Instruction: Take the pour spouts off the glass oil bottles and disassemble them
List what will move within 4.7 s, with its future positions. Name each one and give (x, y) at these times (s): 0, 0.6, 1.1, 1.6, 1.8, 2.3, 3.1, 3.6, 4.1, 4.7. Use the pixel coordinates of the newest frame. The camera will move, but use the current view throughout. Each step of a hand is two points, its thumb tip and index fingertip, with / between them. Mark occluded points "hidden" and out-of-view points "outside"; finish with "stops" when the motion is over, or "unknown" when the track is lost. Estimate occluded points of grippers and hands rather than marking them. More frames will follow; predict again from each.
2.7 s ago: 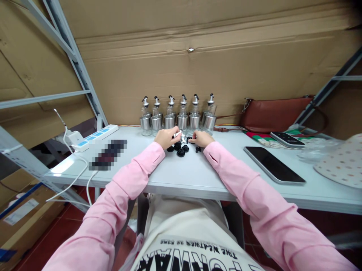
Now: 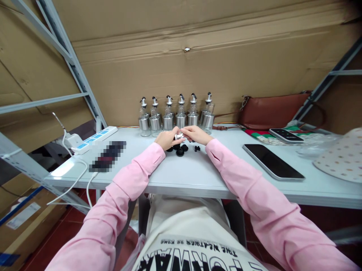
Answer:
silver pour spout body: (179, 136) (179, 137) (179, 135) (179, 132) (180, 131) (172, 127) (172, 127) stops
small black spout cap: hidden hidden (184, 135) (186, 130) (186, 127) (187, 122) (196, 146) (196, 147) stops
left hand: (184, 139)/(178, 134) (183, 140)/(178, 136) (184, 138)/(180, 135) (183, 132)/(180, 132) (182, 131)/(179, 133) (173, 126)/(172, 132) (173, 127)/(171, 132) stops
right hand: (180, 130)/(187, 137) (180, 132)/(185, 138) (184, 132)/(190, 136) (184, 127)/(189, 133) (184, 126)/(189, 133) (187, 122)/(189, 128) (194, 145)/(196, 146) (193, 147)/(198, 147) stops

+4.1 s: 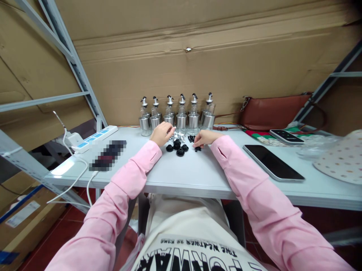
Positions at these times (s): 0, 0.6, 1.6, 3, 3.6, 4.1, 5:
right hand: (193, 148)/(196, 148) (193, 149)/(196, 147) (197, 152)/(197, 146) (196, 149)/(207, 146) (194, 147)/(208, 147) (193, 147)/(207, 147) (193, 145)/(202, 145)

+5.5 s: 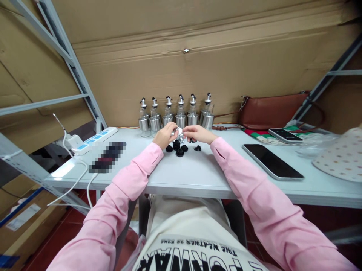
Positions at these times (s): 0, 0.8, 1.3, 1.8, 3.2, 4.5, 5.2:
left hand: (178, 131)/(178, 130) (177, 130)/(175, 128) (175, 131)/(175, 130) (178, 133)/(176, 132) (179, 133)/(177, 132) (179, 130)/(175, 132) (175, 122)/(169, 134)
right hand: (183, 134)/(180, 135) (183, 127)/(186, 129) (184, 132)/(186, 131) (187, 132)/(187, 131) (185, 130)/(188, 131) (180, 129)/(184, 133) (179, 131)/(181, 132)

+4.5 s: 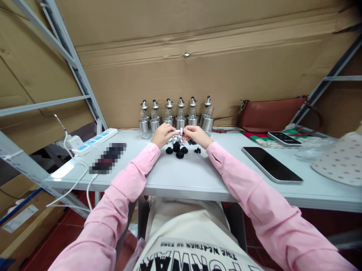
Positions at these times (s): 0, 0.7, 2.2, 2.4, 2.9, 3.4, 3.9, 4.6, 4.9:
black spout collar: (183, 132) (179, 131) (180, 129) (179, 128) (181, 129) (179, 128) (177, 132) stops
left hand: (179, 132)/(176, 134) (176, 125)/(169, 136) (177, 128)/(174, 131) (175, 126)/(173, 132) (175, 129)/(174, 129) (173, 126)/(171, 134) (172, 126)/(168, 135) (175, 125)/(168, 135) (175, 127)/(168, 135)
right hand: (180, 131)/(184, 135) (179, 133)/(181, 134) (179, 124)/(182, 134) (178, 124)/(180, 134) (178, 125)/(180, 133) (177, 128)/(180, 132) (177, 135)/(180, 134) (179, 133)/(176, 137) (178, 132)/(174, 137)

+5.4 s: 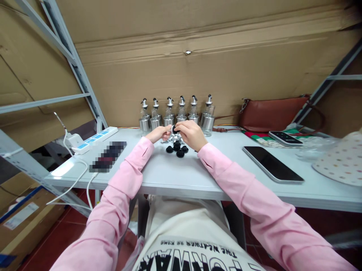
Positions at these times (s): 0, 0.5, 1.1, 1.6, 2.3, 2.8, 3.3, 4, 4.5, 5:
silver pour spout body: (172, 129) (172, 128) (174, 127) (176, 129) (168, 127) (161, 135) (164, 141) hidden hidden hidden
black spout collar: (175, 129) (176, 128) (179, 128) (181, 128) (191, 126) (188, 127) (187, 140) (183, 142) stops
left hand: (174, 123)/(167, 133) (174, 122)/(167, 133) (178, 125)/(170, 135) (179, 127)/(171, 136) (167, 128)/(165, 129) (159, 137)/(160, 139) (164, 137)/(164, 138) (168, 137)/(166, 136) stops
right hand: (179, 130)/(174, 133) (176, 131)/(174, 128) (180, 127)/(181, 127) (182, 125)/(182, 125) (191, 124)/(192, 124) (188, 125)/(190, 125) (188, 141)/(186, 139) (185, 145)/(180, 144) (184, 146)/(180, 145) (183, 146)/(183, 147)

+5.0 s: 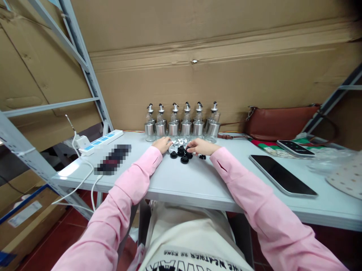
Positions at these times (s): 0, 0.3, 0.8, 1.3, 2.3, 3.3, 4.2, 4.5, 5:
glass oil bottle with steel sleeve: (214, 123) (214, 123) (214, 123) (214, 123) (214, 123) (230, 87) (204, 137) (206, 135) (206, 149)
assembled silver and black pour spout: (214, 107) (214, 107) (214, 107) (214, 107) (214, 107) (268, 45) (207, 104) (206, 101) (222, 108)
left hand: (172, 142)/(171, 142) (173, 141)/(174, 142) (175, 140)/(175, 141) (170, 137)/(170, 135) (170, 139)/(171, 136) (186, 135)/(175, 120) (185, 166)/(204, 161) (191, 163)/(206, 155) (207, 171)/(213, 161)
right hand: (187, 152)/(188, 153) (186, 154)/(189, 154) (187, 153)/(188, 148) (192, 140)/(191, 136) (222, 117)/(219, 117) (255, 54)/(252, 49) (187, 84)/(199, 102) (197, 80)/(202, 99) (203, 127)/(206, 126)

